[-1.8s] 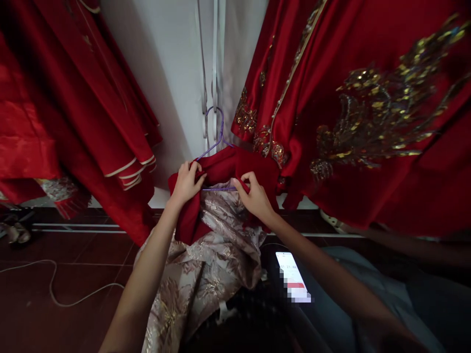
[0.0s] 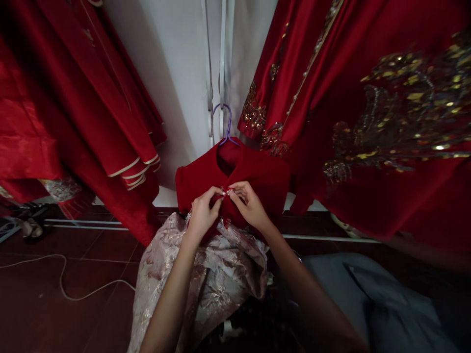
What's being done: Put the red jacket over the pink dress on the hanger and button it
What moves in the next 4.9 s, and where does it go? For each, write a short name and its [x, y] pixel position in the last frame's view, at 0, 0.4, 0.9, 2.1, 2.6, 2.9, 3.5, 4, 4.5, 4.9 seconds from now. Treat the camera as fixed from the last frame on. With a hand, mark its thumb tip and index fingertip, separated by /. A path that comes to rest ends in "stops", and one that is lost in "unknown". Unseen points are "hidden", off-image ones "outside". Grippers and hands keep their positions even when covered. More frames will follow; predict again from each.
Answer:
left hand: [221, 200]/[225, 196] [227, 200]/[226, 200] [227, 201]/[228, 203] [239, 236]/[233, 205] [221, 216]/[220, 214] [214, 217]/[215, 214] [207, 210]/[200, 205] [205, 208]/[203, 203] [207, 229]/[203, 211] [205, 234]/[210, 221]
right hand: [231, 195]/[231, 189] [231, 197]/[229, 190] [231, 199]/[227, 187] [256, 209]/[254, 200] [232, 214]/[227, 209] [219, 218]/[219, 206] [215, 211]/[215, 206] [210, 204]/[208, 201] [223, 209]/[216, 204] [238, 230]/[236, 222]

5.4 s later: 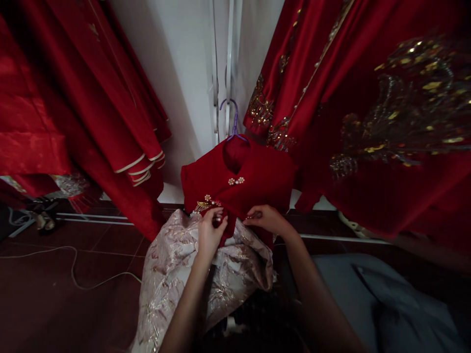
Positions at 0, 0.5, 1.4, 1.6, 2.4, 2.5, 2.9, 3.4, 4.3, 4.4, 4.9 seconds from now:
left hand: [226, 218]/[224, 208] [223, 226]/[226, 221] [225, 225]/[225, 223] [224, 227]/[225, 224] [225, 231]/[223, 224] [225, 231]/[220, 221] [227, 228]/[224, 227] [228, 227]/[225, 226] [208, 202]/[210, 203] [209, 202]/[210, 203] [213, 199]/[216, 204]
right hand: [245, 223]/[246, 219] [231, 225]/[229, 221] [233, 220]/[230, 217] [229, 221]/[226, 217] [230, 216]/[226, 216] [235, 210]/[231, 210] [234, 223]/[230, 219] [232, 224]/[229, 223] [243, 234]/[238, 231] stops

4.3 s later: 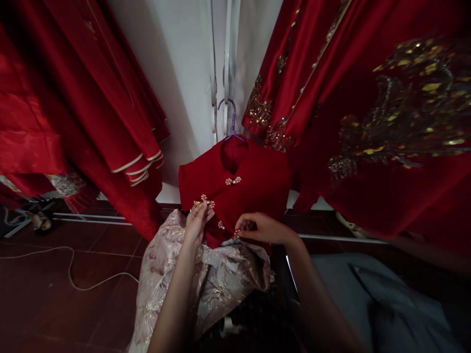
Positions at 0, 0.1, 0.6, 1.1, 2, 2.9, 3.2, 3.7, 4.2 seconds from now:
red jacket: [233, 187] [233, 187] [234, 187] [239, 190] [227, 185] [221, 177] [208, 191] [183, 219] [183, 219]
pink floral dress: [205, 278] [205, 278] [205, 278] [205, 278] [205, 278] [209, 261] [212, 259] [214, 259] [209, 257]
left hand: [206, 203]/[208, 204] [208, 203]/[209, 203] [211, 199]/[215, 205] [238, 185]/[235, 182] [203, 174]/[200, 156] [181, 183]/[180, 184] unknown
right hand: [241, 235]/[237, 232] [241, 235]/[235, 233] [241, 237]/[237, 234] [245, 244]/[242, 239] [233, 165]/[251, 157] [266, 175]/[281, 174] [275, 167]/[280, 167] [280, 159]/[276, 160] [293, 185]/[289, 186]

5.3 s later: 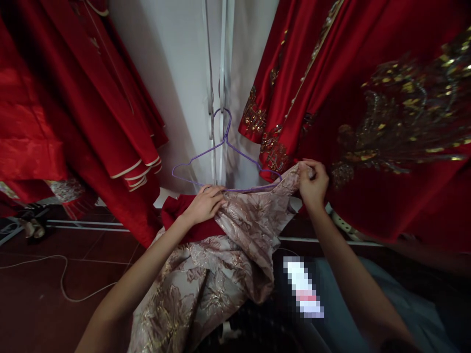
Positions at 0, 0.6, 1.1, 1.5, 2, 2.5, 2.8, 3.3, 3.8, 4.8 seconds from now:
red jacket: [193, 227] [193, 227] [193, 227] [193, 227] [193, 227] [186, 225] [182, 217] [203, 206] [194, 199] [200, 190]
pink floral dress: [217, 260] [220, 263] [215, 261] [214, 261] [215, 261] [217, 260] [220, 260] [226, 261] [208, 278] [208, 278]
purple hanger: [224, 143] [231, 143] [233, 140] [234, 140] [232, 139] [234, 140] [234, 140] [232, 139] [230, 139] [226, 141]
left hand: [224, 202]/[225, 204] [232, 195]/[234, 197] [176, 186]/[177, 186] [175, 188]/[176, 188] [185, 172]/[189, 173] [189, 195]/[187, 195] [176, 174]/[180, 177] [209, 160]/[208, 166] [204, 151]/[205, 158] [210, 164]/[209, 169]
right hand: [304, 166]/[301, 165] [275, 160]/[273, 161] [278, 155]/[277, 157] [278, 155]/[278, 157] [275, 158]/[274, 159] [274, 158]/[273, 160] [278, 156]/[277, 158] [276, 159]/[276, 166] [239, 178]/[250, 177] [241, 160]/[239, 152]

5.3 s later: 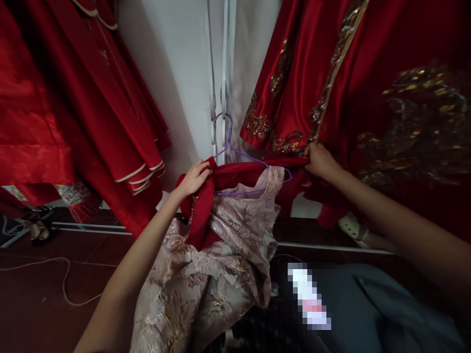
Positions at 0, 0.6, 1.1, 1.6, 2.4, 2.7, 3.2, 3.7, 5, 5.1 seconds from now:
red jacket: [209, 190] [214, 189] [246, 186] [247, 187] [245, 196] [246, 195] [245, 195] [243, 195] [247, 199] [247, 199]
left hand: [211, 171]/[210, 175] [215, 173]/[215, 177] [219, 174]/[219, 178] [238, 201]/[243, 197] [239, 217]/[242, 211] [244, 217]/[247, 210] [246, 215]/[245, 211] [248, 215]/[246, 214] [241, 217]/[238, 204] [228, 216]/[237, 209]
right hand: [308, 164]/[303, 155] [297, 168]/[301, 166] [236, 206]/[236, 209] [248, 206]/[244, 201] [249, 215]/[249, 206] [251, 209]/[251, 204] [253, 211]/[251, 201] [252, 213]/[251, 201] [265, 222]/[262, 217] [257, 225]/[249, 213]

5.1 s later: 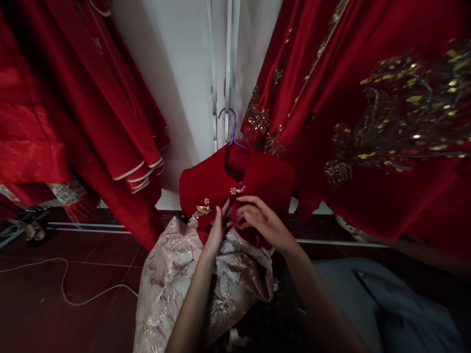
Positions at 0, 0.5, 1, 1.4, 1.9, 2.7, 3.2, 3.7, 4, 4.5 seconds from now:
left hand: [221, 209]/[230, 202] [217, 216]/[218, 216] [224, 220]/[229, 224] [198, 212]/[201, 209] [200, 209]/[200, 206] [207, 209]/[206, 204] [207, 208]/[206, 199] [207, 210]/[214, 198] [209, 210]/[216, 197] [208, 209]/[210, 195]
right hand: [245, 215]/[239, 204] [231, 222]/[228, 214] [227, 219]/[224, 215] [232, 221]/[232, 219] [216, 208]/[218, 206] [214, 207]/[213, 206] [214, 206]/[214, 205] [215, 205]/[213, 203] [215, 205]/[214, 203] [218, 207]/[214, 205]

